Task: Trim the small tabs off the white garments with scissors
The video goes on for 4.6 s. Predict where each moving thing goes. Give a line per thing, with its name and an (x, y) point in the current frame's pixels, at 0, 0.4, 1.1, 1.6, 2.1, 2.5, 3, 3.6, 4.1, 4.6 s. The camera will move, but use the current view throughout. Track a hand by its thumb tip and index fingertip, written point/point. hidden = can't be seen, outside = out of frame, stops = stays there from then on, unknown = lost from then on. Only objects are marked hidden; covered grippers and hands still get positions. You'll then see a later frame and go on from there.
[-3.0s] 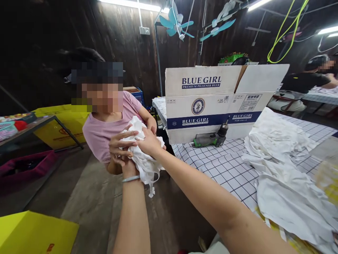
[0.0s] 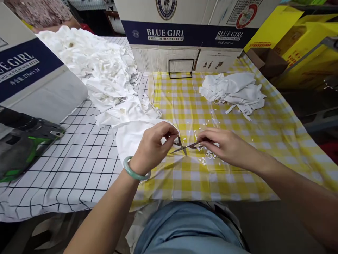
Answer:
metal scissors with copper handles: (184, 147) (203, 148) (217, 178) (214, 178) (214, 178) (214, 178) (214, 178) (214, 178) (214, 178) (218, 175)
white garment with straps: (132, 140) (132, 140) (132, 140) (141, 138) (145, 155) (138, 144) (148, 149) (149, 142) (151, 150) hidden
left hand: (173, 135)/(178, 136) (178, 145)/(188, 129) (180, 174)/(184, 167) (128, 125)/(133, 116) (111, 158)/(103, 161) (107, 134)/(104, 143) (126, 156)/(130, 155) (126, 156)/(129, 159) (107, 136)/(119, 147) unknown
right hand: (204, 141)/(198, 144) (227, 150)/(230, 146) (219, 156)/(219, 157) (160, 124)/(161, 123) (184, 156)/(184, 160) (172, 117)/(172, 113) (148, 142)/(143, 141) (140, 121)/(153, 126) (124, 151)/(123, 154) (223, 167)/(218, 167)

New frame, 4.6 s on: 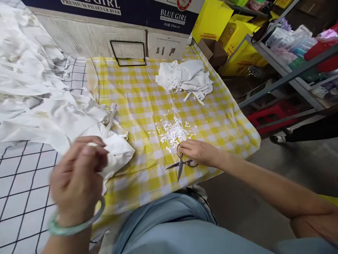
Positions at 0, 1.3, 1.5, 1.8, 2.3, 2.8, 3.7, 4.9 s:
metal scissors with copper handles: (181, 162) (163, 150) (161, 144) (167, 150) (163, 158) (162, 157) (173, 152) (159, 155)
white garment with straps: hidden (107, 155) (107, 155) (107, 154) (111, 154) (112, 155) (120, 154) (107, 156)
right hand: (186, 152)/(182, 154) (168, 157)/(162, 150) (166, 162)/(161, 145) (160, 165)/(166, 153) (155, 172)/(170, 162) (157, 169)/(171, 162) (168, 158)/(183, 160) (151, 170)/(168, 160)

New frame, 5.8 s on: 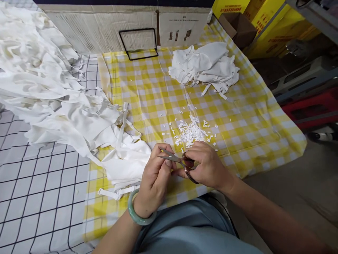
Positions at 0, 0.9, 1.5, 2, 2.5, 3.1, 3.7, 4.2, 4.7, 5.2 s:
metal scissors with copper handles: (182, 161) (147, 119) (109, 105) hidden hidden (109, 171) (136, 143) (145, 125) (167, 157) (174, 160)
white garment with straps: (126, 166) (118, 172) (107, 169) (67, 156) hidden (66, 197) (106, 181) (130, 173) (109, 172) (121, 163)
left hand: (169, 159)/(177, 170) (90, 148)/(108, 153) (138, 190)/(130, 184) (33, 182)/(53, 172) (22, 201)/(45, 192) (51, 201)/(49, 182) (106, 191)/(132, 188) (125, 180)/(136, 189) (144, 158)/(155, 163) (160, 158)/(169, 160)
right hand: (176, 167)/(194, 169) (129, 143)/(139, 127) (103, 151)/(103, 131) unknown

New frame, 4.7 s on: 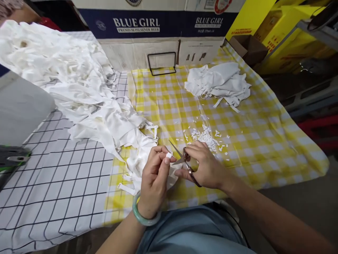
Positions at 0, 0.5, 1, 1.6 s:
metal scissors with copper handles: (184, 159) (189, 163) (189, 164) (202, 166)
white garment with straps: (140, 164) (148, 159) (150, 158) (158, 160)
left hand: (167, 157)/(176, 162) (178, 158)/(186, 161) (180, 160)/(186, 164) (193, 159)/(201, 166)
right hand: (175, 172)/(188, 164) (181, 175)/(197, 170) (183, 174)/(197, 171) (195, 169)/(210, 175)

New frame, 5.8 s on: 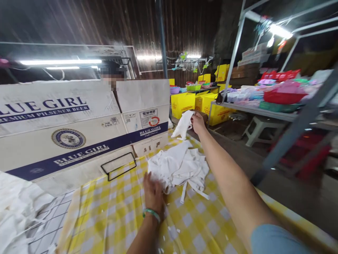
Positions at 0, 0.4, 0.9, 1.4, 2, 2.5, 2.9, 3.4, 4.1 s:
white garment with straps: (183, 125) (306, 177) outside outside outside outside outside outside (280, 241)
left hand: (156, 180)/(152, 172) (300, 209)/(260, 173) outside outside outside (212, 218)/(210, 207) outside outside/(236, 251) (216, 201)/(213, 190)
right hand: (189, 111)/(188, 110) (301, 116)/(286, 112) (317, 247)/(298, 235) (303, 248)/(283, 227) (303, 244)/(293, 238) outside outside (309, 231)/(315, 233) outside

